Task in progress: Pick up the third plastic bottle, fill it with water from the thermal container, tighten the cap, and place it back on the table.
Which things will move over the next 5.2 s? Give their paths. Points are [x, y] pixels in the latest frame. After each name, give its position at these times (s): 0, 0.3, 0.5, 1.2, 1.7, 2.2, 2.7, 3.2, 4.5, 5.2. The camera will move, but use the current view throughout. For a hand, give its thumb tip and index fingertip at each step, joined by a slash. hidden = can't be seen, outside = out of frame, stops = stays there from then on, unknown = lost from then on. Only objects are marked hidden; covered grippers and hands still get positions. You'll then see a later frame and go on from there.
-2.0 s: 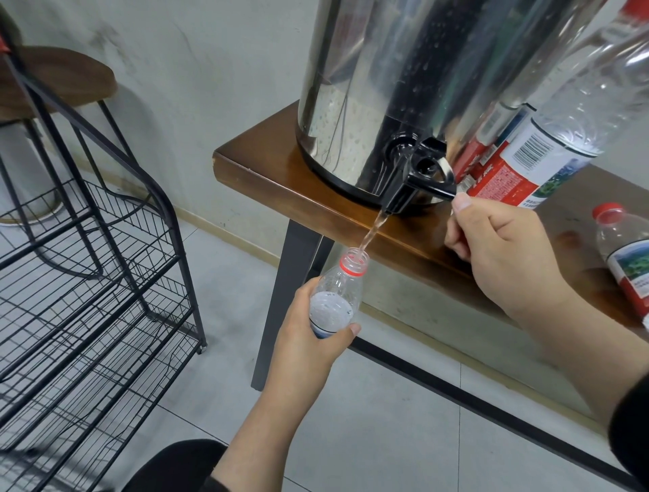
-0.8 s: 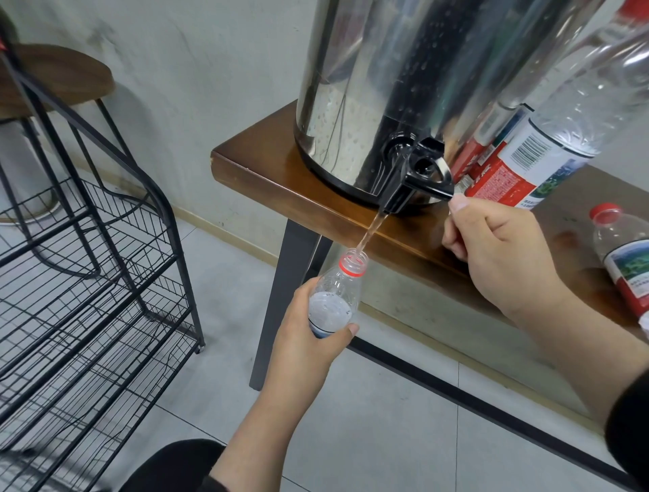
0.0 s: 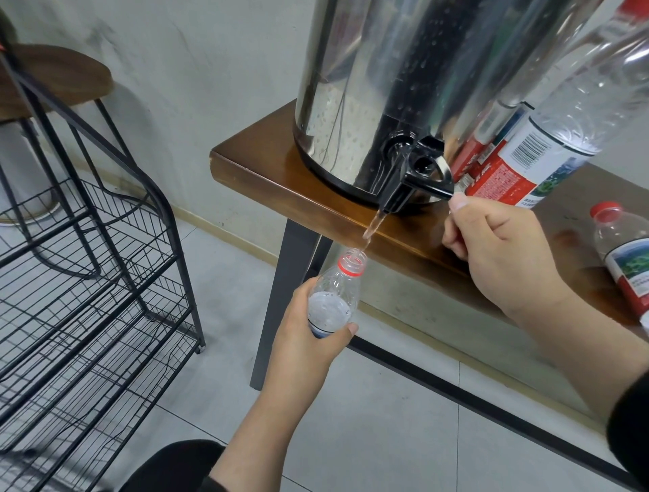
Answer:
red bottle cap: hidden hidden hidden hidden hidden hidden hidden hidden [493, 208] [481, 192]
right hand: [458, 196]/[458, 249] [459, 197]/[456, 249] [459, 198]/[455, 248] [458, 197]/[457, 248] [458, 198]/[457, 248] [459, 199]/[457, 247] [458, 198]/[458, 248] [457, 198]/[455, 249] [419, 198]/[407, 140] [396, 190]/[404, 153]

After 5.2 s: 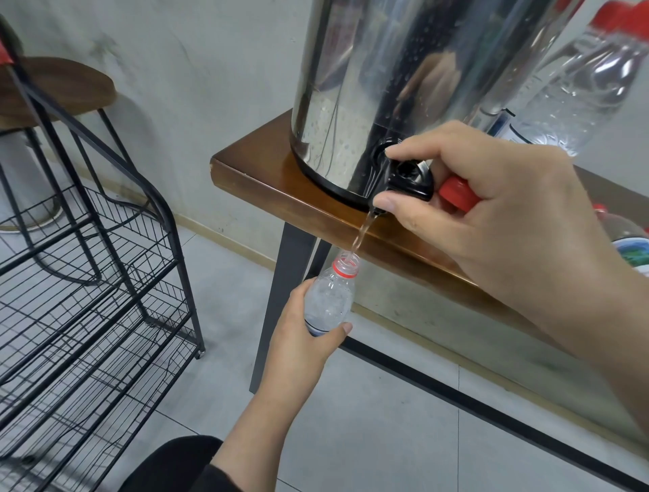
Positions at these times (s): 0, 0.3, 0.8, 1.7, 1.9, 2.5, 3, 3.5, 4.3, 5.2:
clear plastic bottle with red and white label: [330, 298] [329, 298] [330, 298] [331, 298] [330, 297] [331, 297] [331, 297] [330, 296] [330, 329] [406, 424]
red bottle cap: [458, 193] [457, 192] [457, 192] [457, 193] [457, 192] [457, 193] [458, 192] [355, 459] outside outside
black tap lever: [410, 179] [410, 178] [411, 178] [411, 178] [410, 177] [411, 178] [412, 176] [435, 112] stops
left hand: [351, 323]/[320, 281] [350, 323]/[320, 281] [351, 323]/[322, 282] [351, 324]/[322, 282] [352, 322]/[322, 281] [351, 322]/[322, 283] [351, 322]/[322, 281] [350, 321]/[322, 280] [356, 362]/[331, 310] [433, 472]/[406, 401]
right hand: [381, 192]/[389, 158] [383, 190]/[390, 163] [385, 190]/[390, 162] [386, 192]/[391, 162] [383, 193]/[388, 164] [384, 192]/[386, 165] [382, 182]/[383, 158] [474, 65]/[457, 152] [534, 250]/[511, 251] [583, 421]/[571, 399]

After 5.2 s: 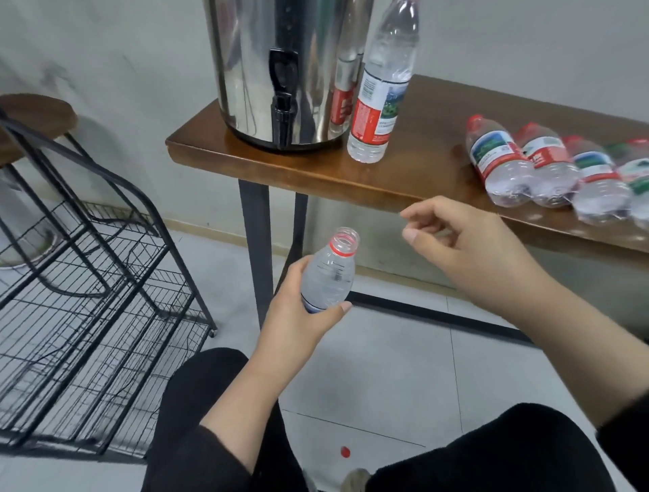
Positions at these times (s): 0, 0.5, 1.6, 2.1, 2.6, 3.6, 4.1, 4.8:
clear plastic bottle with red and white label: [328, 278] [401, 289] [448, 256] [426, 223] [488, 291] [413, 479] [412, 491] [366, 485]
left hand: [349, 302]/[325, 264] [420, 318]/[403, 277] [469, 285]/[452, 240] [452, 250]/[426, 207] [516, 307]/[474, 270] [436, 461]/[395, 477] [426, 467]/outside [374, 465]/[358, 486]
right hand: [405, 233]/[399, 223] [520, 258]/[511, 242] [531, 216]/[508, 200] [504, 153]/[479, 138] [607, 218]/[561, 205] [407, 386]/[388, 374] [377, 412]/[362, 403] [360, 435]/[346, 427]

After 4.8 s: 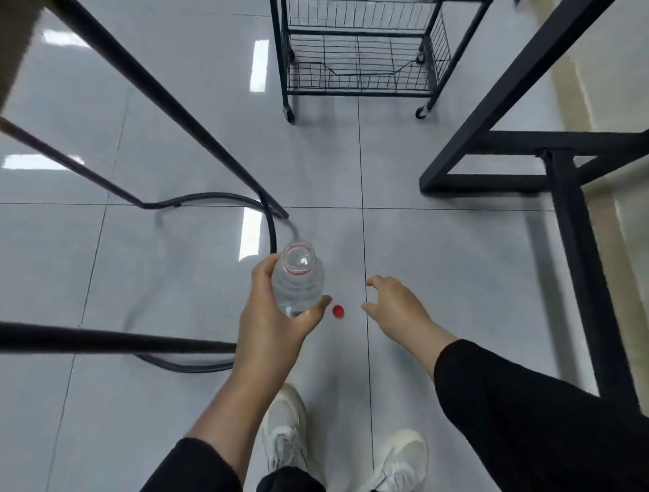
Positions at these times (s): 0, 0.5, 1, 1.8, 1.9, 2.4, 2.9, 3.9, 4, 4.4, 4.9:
clear plastic bottle with red and white label: [297, 282] [294, 262] [303, 246] [456, 199] [494, 158] hidden hidden hidden hidden hidden hidden
red bottle cap: [338, 311] [338, 311] [356, 293] hidden hidden hidden hidden hidden hidden hidden hidden
left hand: [332, 301]/[293, 262] [321, 278]/[294, 246] [326, 264]/[305, 233] [540, 236]/[545, 99] unknown
right hand: [364, 300]/[368, 280] [340, 310]/[348, 297] [344, 307]/[338, 298] unknown

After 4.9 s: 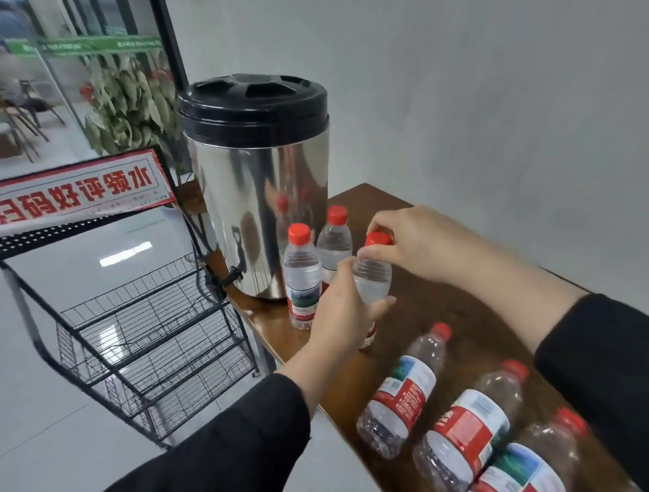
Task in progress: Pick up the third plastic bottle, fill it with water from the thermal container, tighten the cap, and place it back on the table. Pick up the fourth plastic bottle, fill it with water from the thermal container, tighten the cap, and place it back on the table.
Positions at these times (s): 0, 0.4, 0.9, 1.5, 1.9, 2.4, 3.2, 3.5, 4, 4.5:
clear plastic bottle with red and white label: [370, 288] [382, 266] [376, 270] [400, 276] stops
red bottle cap: [378, 239] [391, 221] [392, 225] [390, 231] stops
clear plastic bottle with red and white label: [404, 393] [404, 393] [404, 393] [406, 396] [395, 373] [388, 336] [268, 346] [195, 370] [189, 364] [227, 334]
red bottle cap: [440, 331] [440, 331] [440, 331] [440, 331] [435, 301] hidden hidden [217, 296] [228, 278] [238, 264]
left hand: [396, 294]/[359, 255] [401, 277]/[379, 243] [368, 317]/[360, 293] [443, 377]/[409, 333] [425, 372]/[408, 317] [423, 338]/[400, 281] [282, 358]/[284, 294] [199, 382]/[206, 335] [189, 377]/[192, 334] [229, 350]/[224, 316]
right hand: [356, 251]/[371, 242] [371, 229]/[386, 225] [374, 231]/[386, 228] [441, 307]/[464, 329] [422, 283]/[435, 315] [405, 249]/[433, 273] [250, 274]/[268, 287] [185, 302]/[175, 295] [189, 264]/[197, 271] [201, 268]/[216, 276]

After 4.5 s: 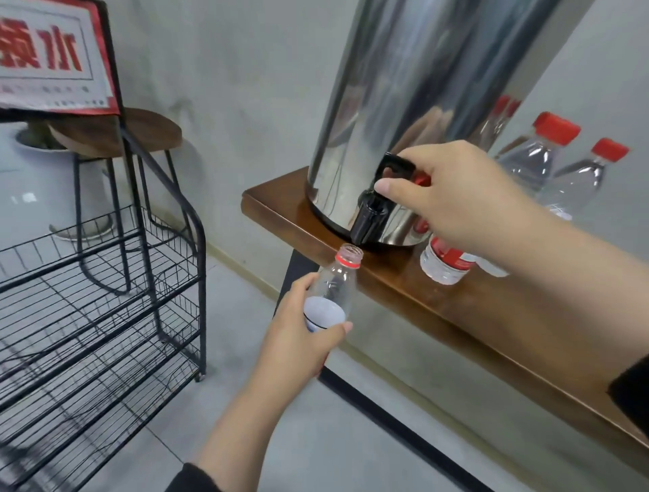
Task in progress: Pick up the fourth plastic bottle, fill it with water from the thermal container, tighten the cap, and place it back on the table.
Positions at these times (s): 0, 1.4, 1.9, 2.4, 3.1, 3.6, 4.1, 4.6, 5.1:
red bottle cap: [422, 180] [412, 264] [408, 262] stops
black tap lever: [393, 172] [377, 211] stops
right hand: [378, 178]/[393, 196] [386, 259]/[388, 254] [379, 257]/[383, 252] stops

